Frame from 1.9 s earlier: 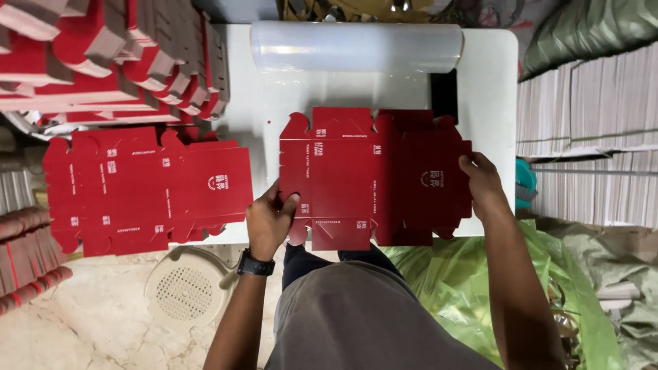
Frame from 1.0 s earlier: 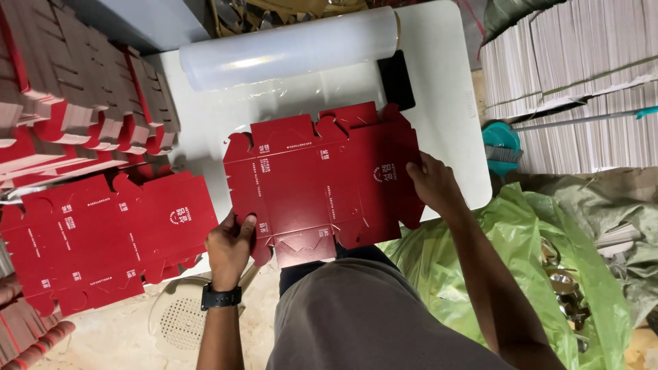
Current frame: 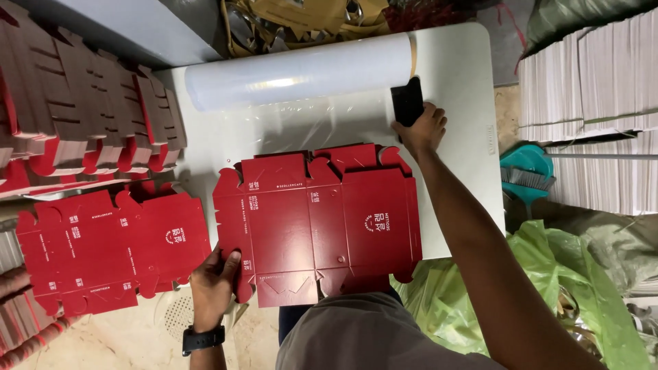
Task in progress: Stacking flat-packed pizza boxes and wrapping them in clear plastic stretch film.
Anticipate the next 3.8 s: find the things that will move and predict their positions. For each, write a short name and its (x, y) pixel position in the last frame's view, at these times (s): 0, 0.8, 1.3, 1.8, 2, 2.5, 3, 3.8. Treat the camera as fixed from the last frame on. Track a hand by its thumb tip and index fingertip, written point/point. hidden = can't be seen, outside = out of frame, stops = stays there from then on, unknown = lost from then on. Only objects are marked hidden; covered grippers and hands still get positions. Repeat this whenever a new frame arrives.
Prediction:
sheet of clear stretch film: (303, 128) (311, 129) (311, 123) (341, 288) (348, 297) (344, 328) (348, 348) outside
left hand: (236, 254)/(233, 246) (278, 325)/(277, 321) (278, 294)/(273, 292) (272, 314)/(267, 312) (281, 323)/(277, 319) (297, 360)/(293, 363) outside outside
right hand: (393, 124)/(426, 106) (412, 270)/(407, 273) (411, 253)/(409, 253) (430, 308)/(427, 309) (427, 310)/(426, 312) (424, 352)/(428, 355) outside outside

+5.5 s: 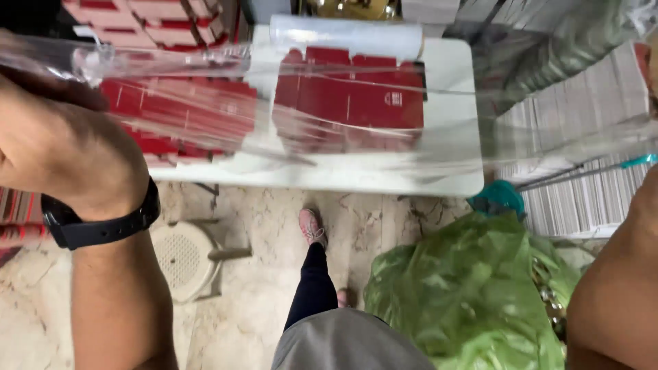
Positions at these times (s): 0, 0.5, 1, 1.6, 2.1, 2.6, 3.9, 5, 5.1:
roll of clear stretch film: (347, 38) (347, 38) (347, 38) (347, 38) (347, 38) (347, 38) (347, 38) (341, 56) (339, 57)
sheet of clear stretch film: (350, 113) (336, 79) (349, 19) (347, 100) (352, 135) (357, 141) (347, 108) (352, 144) (349, 134)
left hand: outside/(57, 87) outside outside (276, 56)/(273, 57) (285, 94)/(287, 91) (301, 99)/(307, 100) (299, 89)/(310, 89) (293, 104)/(306, 104) (294, 98)/(308, 97)

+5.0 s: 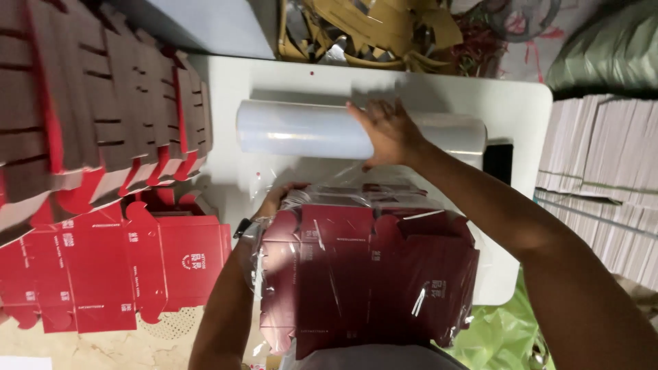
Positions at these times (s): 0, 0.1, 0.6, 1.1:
roll of clear stretch film: (360, 132) (357, 130) (384, 165) (393, 180)
left hand: (288, 185)/(305, 178) (289, 187)/(309, 179) (305, 202)/(307, 194) (281, 197)/(283, 190)
right hand: (369, 172)/(352, 101) (367, 160)/(347, 102) (398, 205)/(372, 127) (420, 215)/(377, 162)

